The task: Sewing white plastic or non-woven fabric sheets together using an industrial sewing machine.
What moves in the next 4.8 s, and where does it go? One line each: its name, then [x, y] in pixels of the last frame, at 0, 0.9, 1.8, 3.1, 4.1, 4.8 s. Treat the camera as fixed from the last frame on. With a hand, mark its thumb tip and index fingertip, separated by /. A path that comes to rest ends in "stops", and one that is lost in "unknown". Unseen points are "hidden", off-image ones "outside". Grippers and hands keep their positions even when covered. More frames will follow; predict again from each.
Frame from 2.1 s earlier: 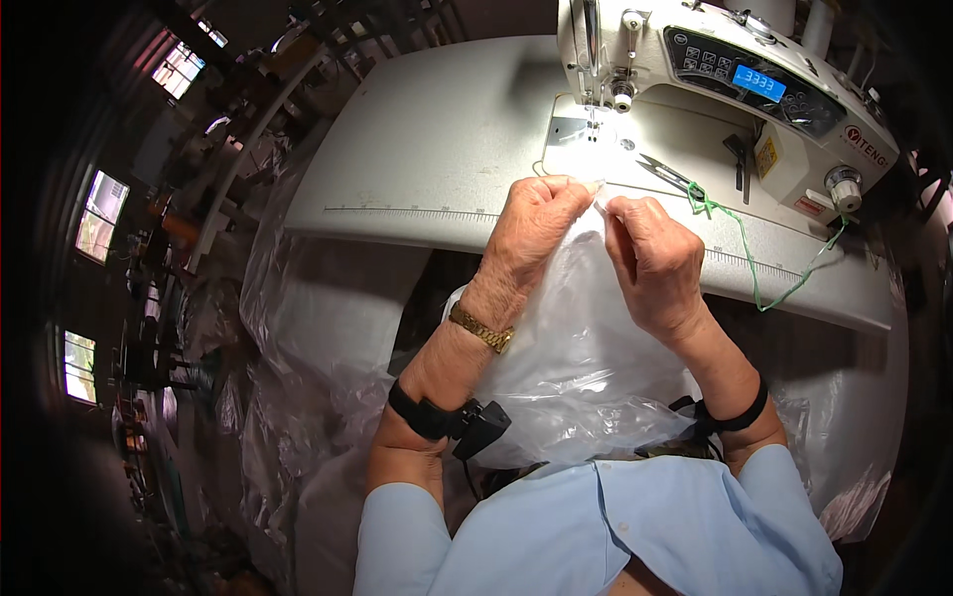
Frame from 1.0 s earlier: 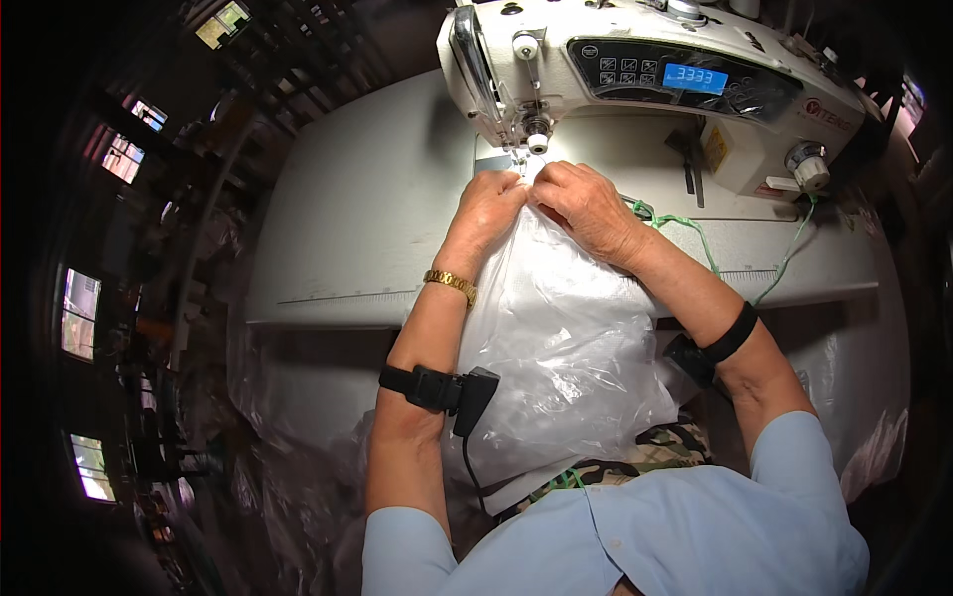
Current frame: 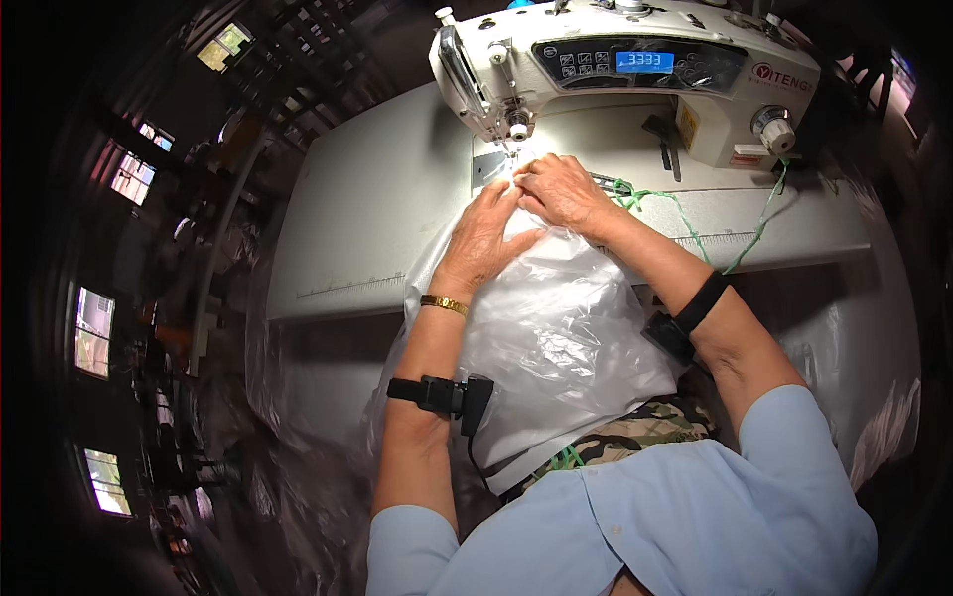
translucent plastic sheet: [543, 328] [533, 306] [495, 303] [430, 393] [461, 387] [452, 395]
white woven fabric sheet: [558, 387] [544, 391] [553, 393] [598, 347] stops
left hand: [540, 233]/[523, 189] [520, 223]/[513, 179] [525, 442]/[493, 393] [382, 533]/[394, 537] [416, 513]/[410, 511] [528, 405]/[519, 380]
right hand: [523, 201]/[520, 182] [514, 203]/[529, 186] [508, 189]/[526, 173] [549, 357]/[540, 348] [537, 392]/[533, 395] [559, 440]/[548, 429]

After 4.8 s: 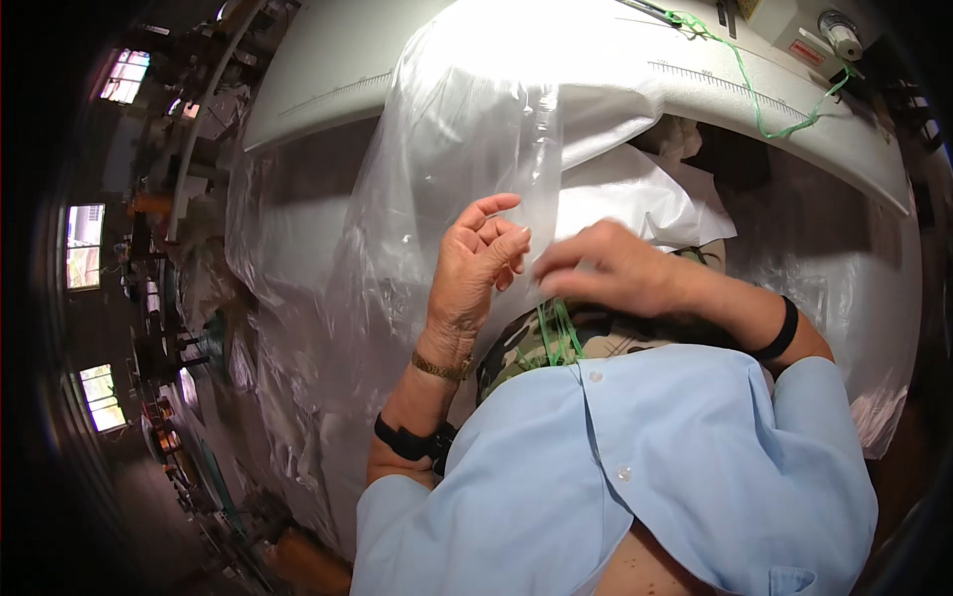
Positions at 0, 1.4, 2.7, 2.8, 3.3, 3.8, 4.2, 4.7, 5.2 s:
translucent plastic sheet: [432, 209] [440, 226] [372, 104] [292, 163] [382, 232] [395, 231] [401, 192] [427, 164] [427, 96]
white woven fabric sheet: [618, 186] [628, 234] [417, 256] [388, 209] [448, 225] [454, 217] [460, 192] [491, 169] [500, 123]
left hand: [526, 229]/[517, 205] [578, 288]/[578, 288] [254, 258]/[269, 220] [287, 291]/[298, 255] [463, 319]/[467, 299] [478, 327]/[487, 287] [466, 329]/[476, 273] [510, 298]/[532, 280] [516, 190]/[524, 188]
right hand: [557, 282]/[544, 268] [596, 324]/[609, 311] [350, 307]/[330, 288] [315, 329]/[293, 309] [550, 153]/[547, 139] [552, 57]/[533, 53] [531, 61]/[521, 50] [533, 49]/[534, 34] [529, 45]/[534, 22]

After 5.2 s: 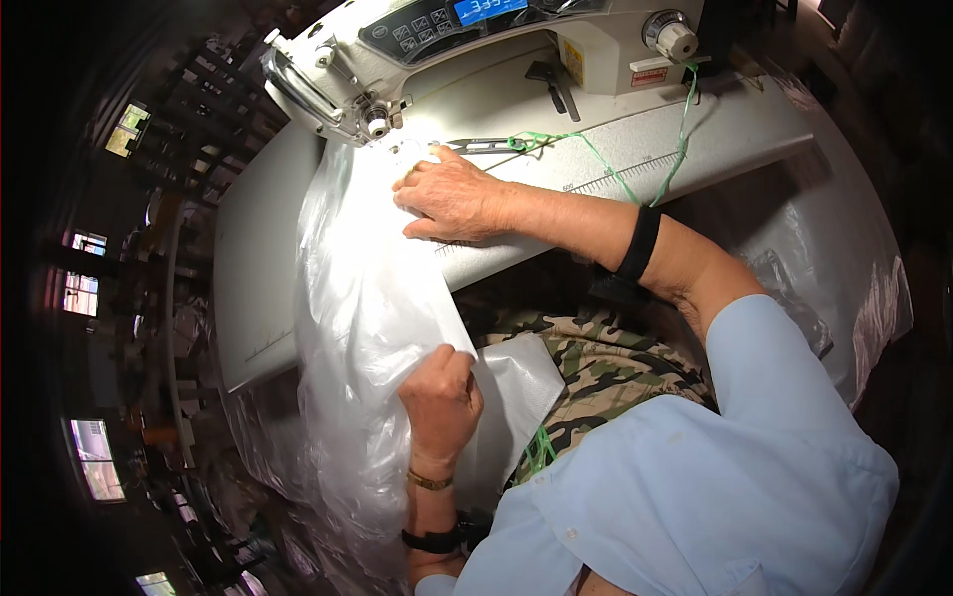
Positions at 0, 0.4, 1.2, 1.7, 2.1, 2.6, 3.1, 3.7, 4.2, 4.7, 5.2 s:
translucent plastic sheet: [357, 320] [329, 290] [358, 378] [371, 346] [284, 396] [332, 365] [311, 341] [332, 393] [342, 413] [343, 411] [364, 424]
white woven fabric sheet: [424, 320] [430, 343] [461, 348] [430, 337] [358, 335] [388, 342] [437, 379] [441, 387] stops
left hand: [463, 372]/[468, 370] [432, 274]/[430, 281] [499, 469]/[503, 458] [387, 454]/[376, 451] [335, 531]/[329, 530] [503, 495]/[508, 475] [363, 375]/[350, 355] [436, 417]/[387, 412] [443, 435]/[435, 438] [440, 454]/[437, 443] [480, 460]/[469, 458]
right hand: [414, 234]/[408, 205] [411, 215]/[420, 203] [457, 243]/[455, 219] [463, 360]/[470, 368] [396, 374]/[386, 369] [451, 390]/[448, 388] [518, 387]/[525, 399] [554, 321]/[551, 288] [499, 408]/[490, 396] [474, 435]/[483, 433] [485, 443]/[491, 449]

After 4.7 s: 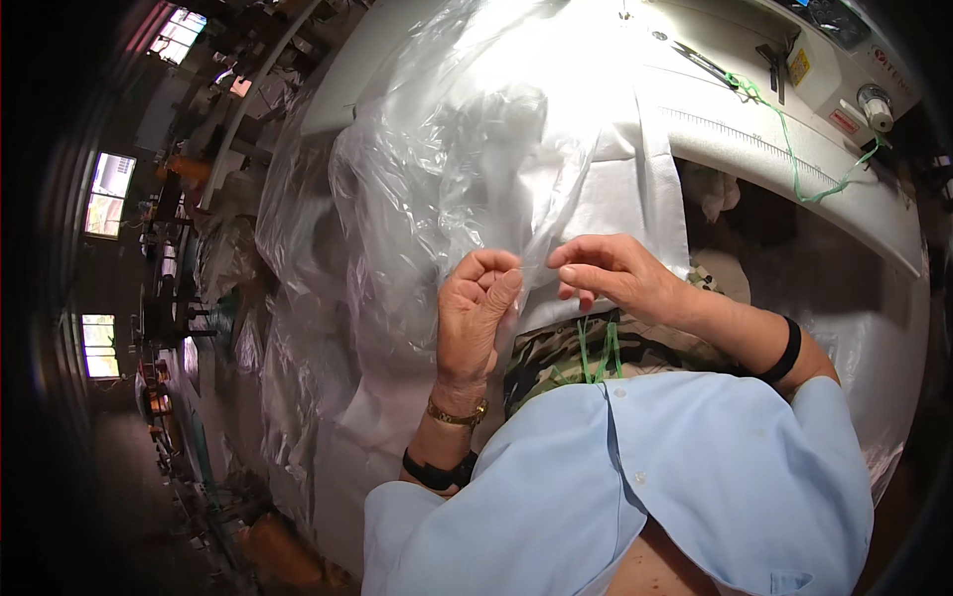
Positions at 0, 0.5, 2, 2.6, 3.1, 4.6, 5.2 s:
translucent plastic sheet: [447, 171] [461, 196] [472, 200] [476, 225] [451, 139] [473, 137] [485, 100]
white woven fabric sheet: [596, 194] [596, 194] [601, 231] [572, 230] [540, 196] [533, 162] [557, 103]
left hand: [513, 274]/[514, 264] [542, 309]/[531, 301] [544, 305]/[550, 300] [595, 327]/[592, 322] [446, 279]/[456, 270] [545, 329]/[566, 288] [581, 221]/[592, 211]
right hand: [558, 276]/[560, 285] [552, 297]/[550, 309] [646, 288]/[637, 281] [591, 366]/[604, 357] [585, 220]/[582, 187] [592, 104]/[599, 75] [603, 92]/[604, 62]

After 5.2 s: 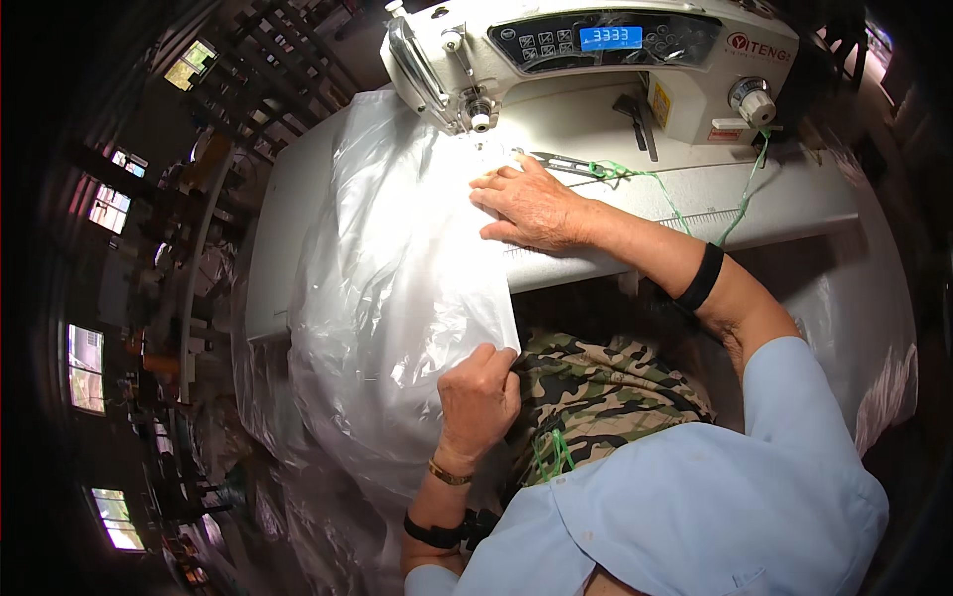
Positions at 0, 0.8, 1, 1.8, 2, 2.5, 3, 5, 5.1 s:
translucent plastic sheet: [387, 291] [383, 278] [374, 285] [349, 280] [341, 283] [364, 337] [366, 324] [368, 306] [366, 306]
white woven fabric sheet: [447, 276] [418, 257] [443, 266] [446, 333] [510, 369] [515, 337] [515, 348] [460, 345] [454, 344]
left hand: [506, 373]/[512, 361] [488, 239]/[486, 220] [448, 294]/[429, 251] [390, 295]/[377, 271] [385, 301]/[372, 276] [499, 353]/[480, 337] [476, 373]/[465, 363] [442, 419]/[442, 411] [435, 420]/[436, 410]
right hand: [488, 234]/[480, 199] [492, 198]/[470, 182] [505, 180]/[484, 162] [490, 369]/[492, 368] [559, 428]/[526, 412] [574, 398]/[556, 389] [577, 403]/[560, 402] [498, 351]/[495, 332] [477, 368]/[471, 352]

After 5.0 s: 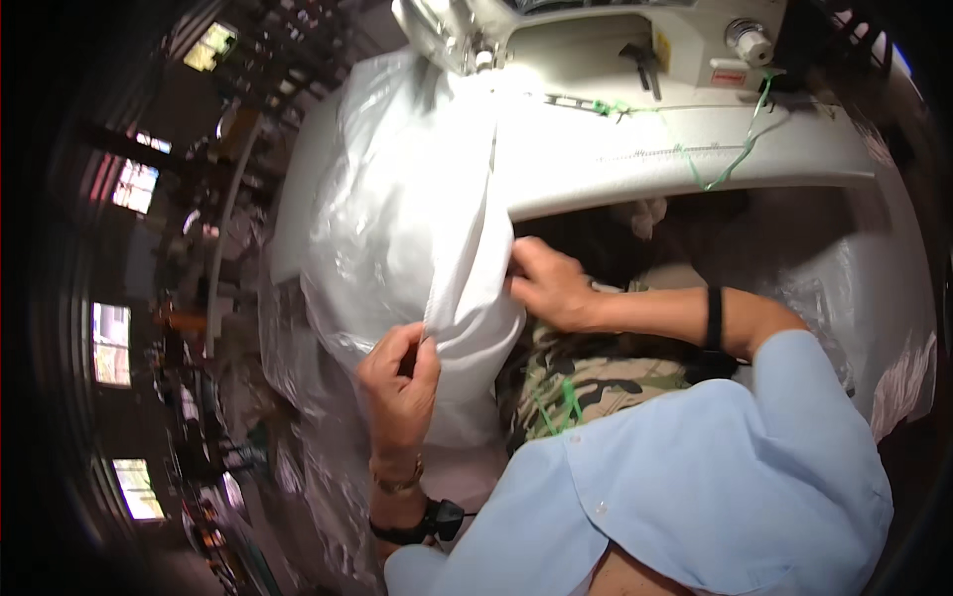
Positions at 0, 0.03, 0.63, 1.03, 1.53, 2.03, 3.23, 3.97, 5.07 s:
translucent plastic sheet: [380, 223] [377, 220] [393, 253] [395, 277] [401, 287] [408, 245] [399, 222] [421, 207] [330, 201]
white woven fabric sheet: [469, 268] [463, 267] [458, 251] [446, 275] [448, 280] [466, 240] [455, 226] [476, 213] [471, 234]
left hand: [444, 336]/[445, 328] [436, 334]/[437, 324] [513, 365]/[514, 350] [505, 367]/[502, 331] [509, 365]/[503, 319] [527, 345]/[540, 312] [545, 305]/[555, 266] [432, 349]/[426, 332] [408, 223]/[403, 224]
right hand: [508, 279]/[506, 262] [487, 296]/[482, 282] [548, 269]/[538, 264] [531, 178]/[512, 174] [518, 176]/[502, 171] [508, 155]/[503, 144] [504, 128]/[508, 109] [545, 226]/[530, 192] [532, 263]/[539, 225]

